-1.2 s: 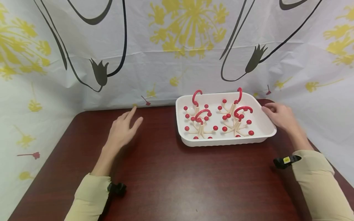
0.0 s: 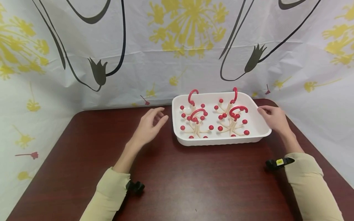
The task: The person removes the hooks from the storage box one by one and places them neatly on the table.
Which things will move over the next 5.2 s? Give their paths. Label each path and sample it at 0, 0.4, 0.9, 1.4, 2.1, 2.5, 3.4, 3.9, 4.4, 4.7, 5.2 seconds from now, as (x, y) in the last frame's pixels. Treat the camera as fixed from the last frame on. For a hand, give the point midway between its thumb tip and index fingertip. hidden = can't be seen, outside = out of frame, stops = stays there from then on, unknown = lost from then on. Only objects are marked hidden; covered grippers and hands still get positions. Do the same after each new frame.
white plastic storage box: (220, 119) (220, 119) (209, 120) (206, 120) stops
red and beige multi-prong hook: (197, 125) (197, 126) (188, 126) (186, 127) (187, 121) (186, 117) (158, 108) (146, 108) (145, 110) (148, 111) (148, 112)
red and beige multi-prong hook: (192, 106) (193, 106) (185, 106) stops
red and beige multi-prong hook: (233, 123) (232, 123) (223, 123) (219, 124) stops
red and beige multi-prong hook: (229, 105) (230, 105) (220, 105) stops
left hand: (169, 113) (185, 115) (189, 114) (186, 114) (185, 107) (183, 103) (151, 93) (138, 94) (138, 97) (141, 99) (140, 100)
right hand: (262, 109) (262, 108) (252, 108) (249, 107) stops

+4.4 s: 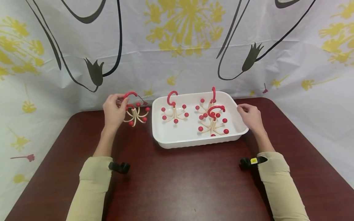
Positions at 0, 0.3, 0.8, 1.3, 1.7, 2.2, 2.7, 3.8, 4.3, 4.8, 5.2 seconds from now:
red and beige multi-prong hook: (174, 109) (174, 109) (174, 109) (174, 109) (174, 109) (174, 109) (174, 109) (169, 103) (160, 94) (142, 90) (124, 87)
left hand: (130, 97) (132, 99) (131, 101) (131, 98) (144, 98) (160, 101) (170, 100) (168, 93) (156, 84) (135, 78) (114, 75)

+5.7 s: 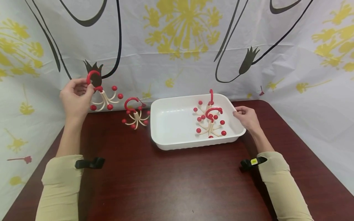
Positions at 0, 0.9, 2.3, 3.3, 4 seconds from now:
red and beige multi-prong hook: (102, 93) (106, 111) (110, 115) stops
left hand: (93, 82) (99, 102) (99, 103) (130, 99) (157, 105)

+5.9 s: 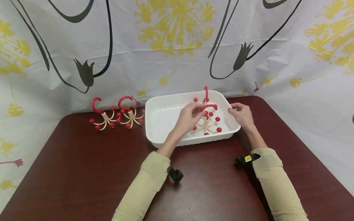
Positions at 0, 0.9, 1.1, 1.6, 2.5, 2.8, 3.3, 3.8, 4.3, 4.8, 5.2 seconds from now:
red and beige multi-prong hook: (206, 121) (203, 115) (199, 113) (185, 109) (147, 110) (138, 112) (122, 113) (104, 116) (90, 124) (88, 130) (89, 133)
left hand: (208, 111) (205, 103) (201, 102) (184, 98) (143, 99) (133, 101) (113, 102) (92, 106) (78, 114) (76, 120) (78, 125)

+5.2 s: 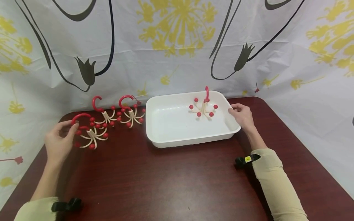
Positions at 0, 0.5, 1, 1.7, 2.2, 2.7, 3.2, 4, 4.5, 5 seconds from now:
left hand: (79, 124) (77, 124) (71, 118) (79, 109) (102, 106) (129, 107) (156, 109) (188, 109) (201, 106) (208, 102)

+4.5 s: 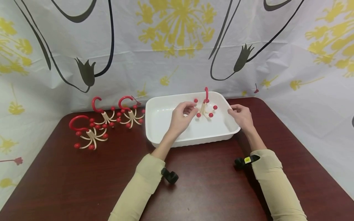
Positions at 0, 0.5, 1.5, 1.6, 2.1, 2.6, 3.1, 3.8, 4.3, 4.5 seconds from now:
red and beige multi-prong hook: (204, 107) (204, 107) (205, 107) (205, 107) (205, 106) (199, 102) (191, 101) (167, 105) (147, 109) (141, 112)
left hand: (200, 107) (207, 103) (212, 97) (212, 97) (211, 95) (206, 90) (197, 89) (170, 92) (150, 96) (142, 99)

